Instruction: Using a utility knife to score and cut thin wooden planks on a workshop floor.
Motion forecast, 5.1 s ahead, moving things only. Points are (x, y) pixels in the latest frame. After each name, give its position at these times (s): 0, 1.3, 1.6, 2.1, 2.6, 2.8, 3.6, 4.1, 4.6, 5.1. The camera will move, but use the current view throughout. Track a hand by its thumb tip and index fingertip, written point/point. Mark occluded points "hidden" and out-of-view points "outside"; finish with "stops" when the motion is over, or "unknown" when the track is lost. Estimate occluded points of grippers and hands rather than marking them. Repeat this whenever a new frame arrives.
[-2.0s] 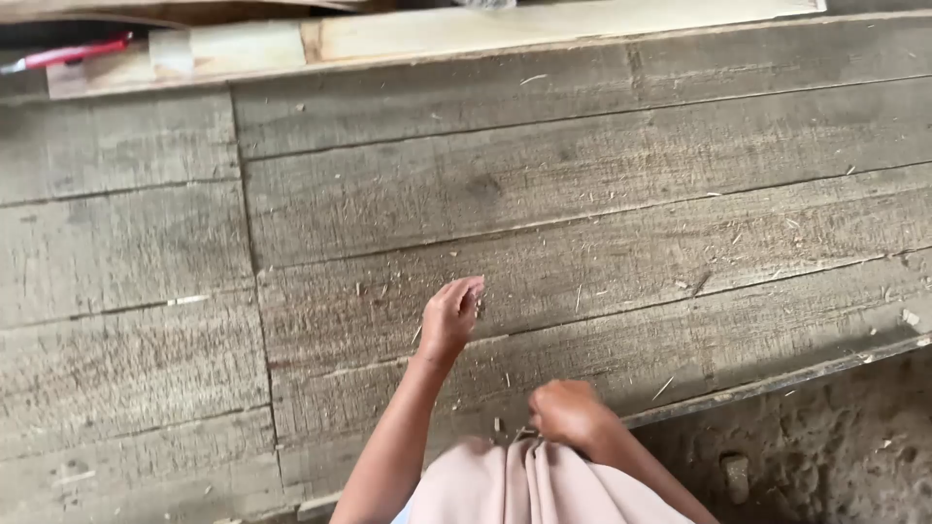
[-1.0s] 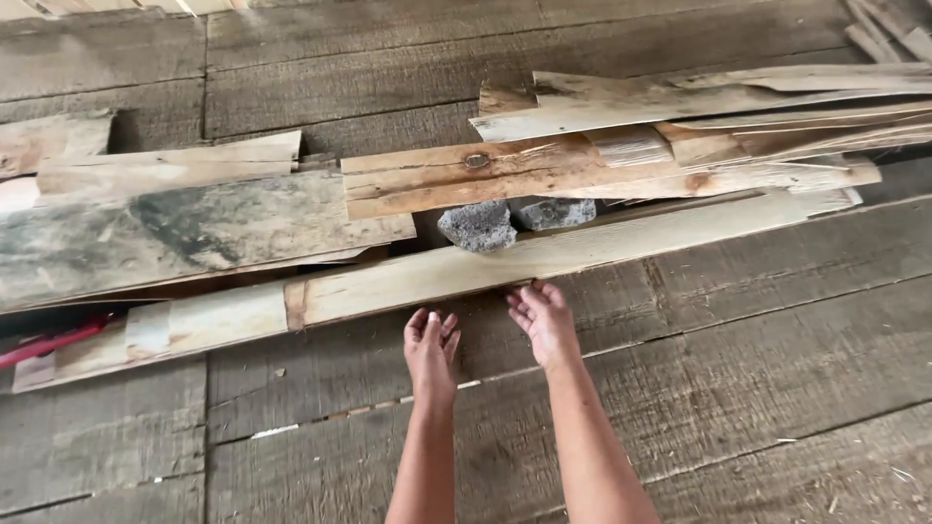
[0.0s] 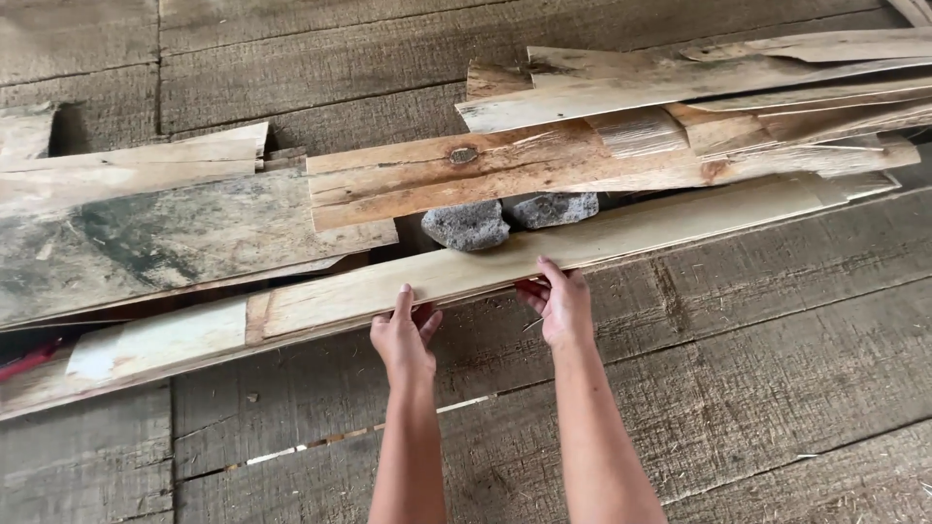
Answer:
short plank with brown end: (561, 250) (515, 426) (492, 437) (492, 437) (492, 437) (492, 437) (492, 437) hidden hidden hidden
plank with dark brown streaks: hidden (403, 288) (403, 288) (388, 293) (390, 291) (396, 295) (441, 316) (447, 447) (473, 458) outside
smooth cream plank: (182, 336) outside outside stops
long white speckled plank: (93, 357) hidden outside stops
left hand: (407, 286)/(401, 307) (365, 496)/outside (394, 396)/(400, 378) (379, 330)/(378, 321) (365, 295)/(382, 303) (364, 302)/(384, 310) (346, 366)/(366, 379) (407, 512)/(428, 510) (412, 515)/(423, 516) outside
right hand: (546, 260)/(553, 266) (483, 434)/(476, 405) (430, 327)/(426, 302) (414, 318)/(403, 274) (418, 303)/(408, 282) (495, 285)/(468, 266) (554, 317)/(496, 274) (458, 519)/(433, 418) outside/(453, 460) outside

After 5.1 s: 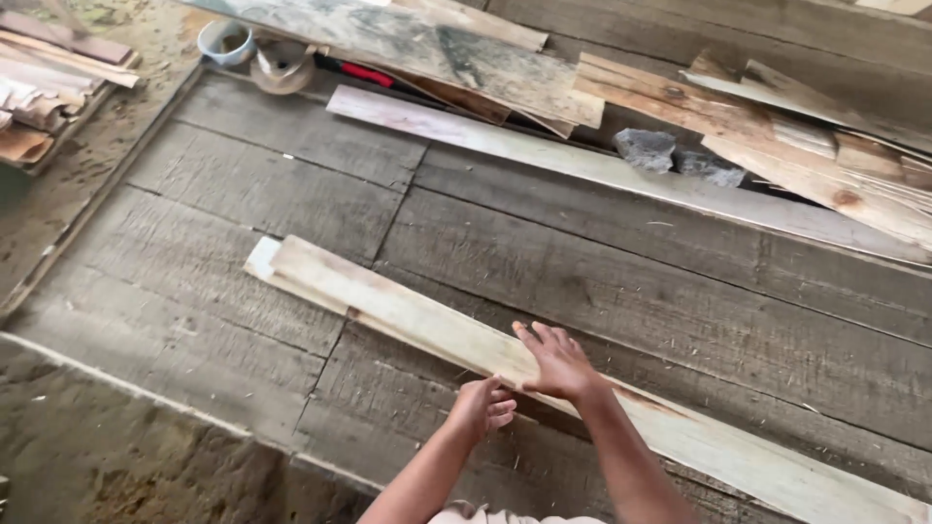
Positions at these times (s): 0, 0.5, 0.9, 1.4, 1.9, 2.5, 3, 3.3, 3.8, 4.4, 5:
red utility knife: (361, 73) (361, 73) (361, 73) (361, 73) (361, 73) (354, 70) (373, 130) (391, 230) (413, 319) (417, 314) (441, 323)
plank with dark brown streaks: (582, 389) (537, 375) (522, 368) (522, 368) (522, 368) (522, 368) (522, 368) (522, 368) (535, 372) (520, 349) (512, 399)
left hand: (500, 376)/(503, 380) (399, 322)/(404, 321) (327, 229)/(333, 235) (355, 112)/(350, 94) (360, 101)/(344, 74) (358, 95)/(346, 79) (356, 106)/(350, 84) (366, 232)/(373, 214) (380, 339)/(402, 284) (370, 314)/(388, 266) (373, 360)/(381, 329)
right hand: (520, 391)/(516, 326) (411, 326)/(402, 304) (343, 244)/(337, 224) (380, 107)/(380, 87) (377, 90)/(375, 82) (376, 96)/(374, 92) (374, 149)/(385, 156) (393, 238)/(404, 241) (422, 350)/(444, 304) (450, 343)/(450, 296) (460, 348)/(463, 326)

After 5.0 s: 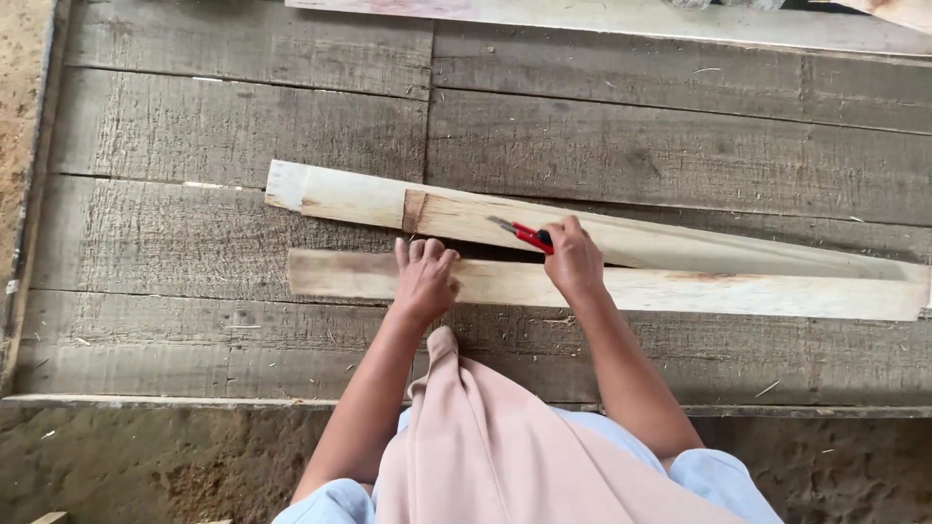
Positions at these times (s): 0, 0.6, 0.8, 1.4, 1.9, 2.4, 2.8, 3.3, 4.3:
red utility knife: (526, 234) (531, 249) (526, 253) (533, 235) (537, 220) (522, 229) (550, 271) (590, 215) (566, 188)
short plank with brown end: (641, 245) (641, 245) (641, 245) (634, 240) (636, 227) (623, 211) (623, 211) (635, 216) (588, 127)
plank with dark brown streaks: (604, 287) (620, 282) (614, 280) (616, 283) (618, 280) (618, 282) (614, 295) (619, 310) (626, 201)
left hand: (458, 291)/(456, 258) (481, 267)/(487, 252) (465, 265)/(471, 252) (467, 277)/(469, 263) (473, 288)/(474, 260) (489, 300)/(485, 247) (492, 286)/(487, 270) (493, 291)/(486, 279) (532, 158)/(524, 152)
right hand: (546, 254)/(541, 231) (547, 263)/(543, 248) (543, 267)/(539, 254) (544, 260)/(552, 207) (551, 231)/(557, 185) (542, 244)/(540, 225) (559, 284)/(559, 273) (594, 242)/(608, 183) (578, 206)/(582, 182)

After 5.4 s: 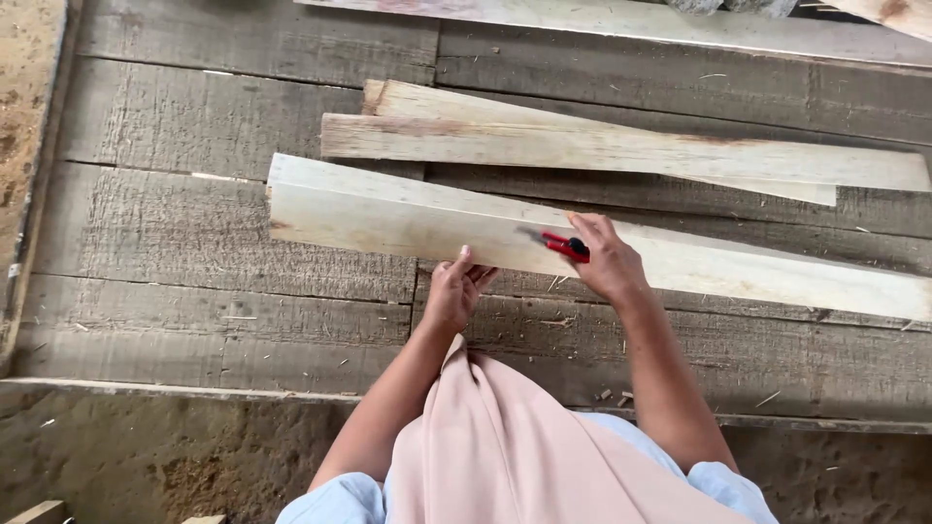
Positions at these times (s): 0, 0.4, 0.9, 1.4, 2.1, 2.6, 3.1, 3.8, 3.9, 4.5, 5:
red utility knife: (558, 245) (539, 257) (485, 260) (561, 255) (508, 277) (511, 274) (481, 276) (555, 261) (566, 250) (594, 276) (525, 271)
smooth cream plank: (582, 253) (520, 269) (463, 277) (550, 306) (613, 354) (598, 340) (600, 331) (562, 177) (550, 169) (434, 210) (501, 302)
left hand: (466, 246)/(479, 255) (368, 254)/(369, 266) (381, 269)/(383, 276) (496, 321)/(499, 326) (479, 311)/(483, 322) (440, 300)/(455, 311) (448, 299)/(437, 287) (478, 277)/(475, 277) (486, 279)/(486, 276) (453, 242)/(451, 233) (542, 336)/(546, 338)
right hand: (565, 260)/(571, 221) (547, 272)/(552, 244) (497, 276)/(496, 252) (556, 278)/(558, 262) (499, 300)/(502, 288) (505, 300)/(513, 294) (486, 294)/(490, 277) (519, 264)/(545, 247) (529, 252)/(551, 238) (575, 311)/(577, 281) (533, 293)/(527, 270)

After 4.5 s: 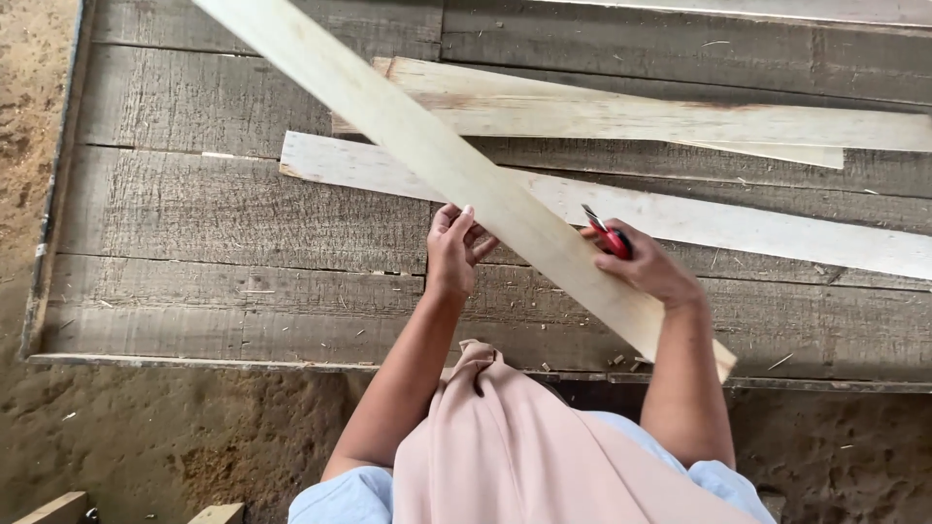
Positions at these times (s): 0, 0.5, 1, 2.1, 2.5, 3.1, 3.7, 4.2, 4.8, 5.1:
red utility knife: (607, 236) (537, 242) (516, 249) (504, 296) (518, 307) (537, 301) (514, 313) (475, 310) (521, 313) (520, 306)
smooth cream plank: (451, 167) (517, 268) (514, 270) (480, 314) (462, 309) (483, 325) (439, 336) (403, 337) (388, 337) (406, 339)
left hand: (467, 208)/(464, 202) (556, 304)/(559, 307) (479, 287)/(481, 245) (467, 335)/(460, 293) (489, 393)/(493, 349) (487, 335)/(482, 299) (467, 344)/(454, 323) (428, 340)/(420, 320) (470, 347)/(458, 317) (465, 343)/(455, 322)
right hand: (589, 271)/(590, 243) (546, 264)/(539, 241) (522, 269)/(519, 241) (518, 311)/(518, 290) (531, 321)/(529, 295) (530, 319)/(534, 302) (520, 329)/(523, 309) (486, 328)/(488, 307) (526, 331)/(530, 310) (526, 330)/(528, 311)

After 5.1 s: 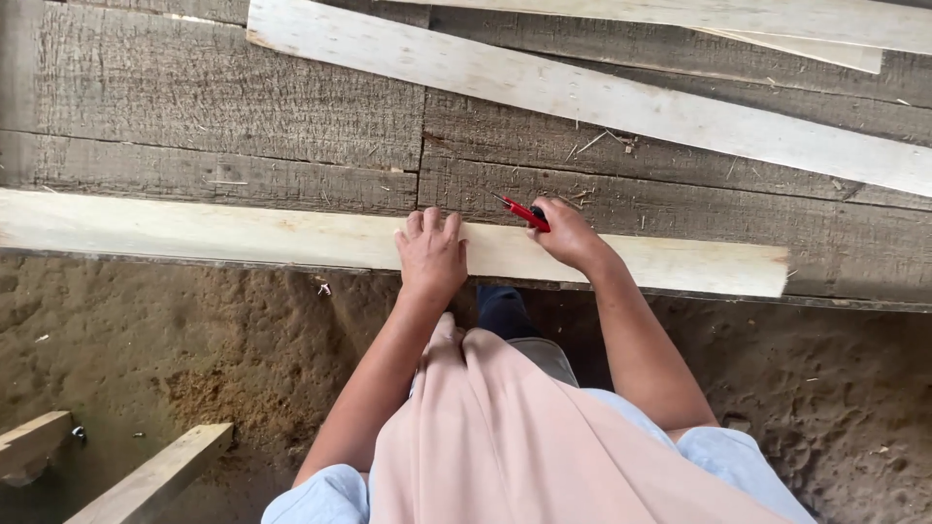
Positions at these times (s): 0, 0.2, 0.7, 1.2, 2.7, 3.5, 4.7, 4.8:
red utility knife: (524, 213) (519, 212) (508, 256) (539, 266) (545, 265) (562, 229) (572, 239) (571, 237)
smooth cream plank: (400, 243) (379, 239) stops
left hand: (465, 248)/(455, 225) (464, 253)/(459, 219) (472, 262)/(467, 241) (486, 262)/(487, 259) (499, 292)/(498, 295) (469, 259)/(456, 225) (487, 269)/(479, 229) (489, 268)/(479, 229)
right hand: (529, 238)/(532, 219) (526, 232)/(532, 212) (512, 273)/(518, 257) (560, 283)/(555, 258) (557, 280)/(551, 256) (561, 255)/(568, 230) (576, 258)/(589, 241) (577, 261)/(590, 245)

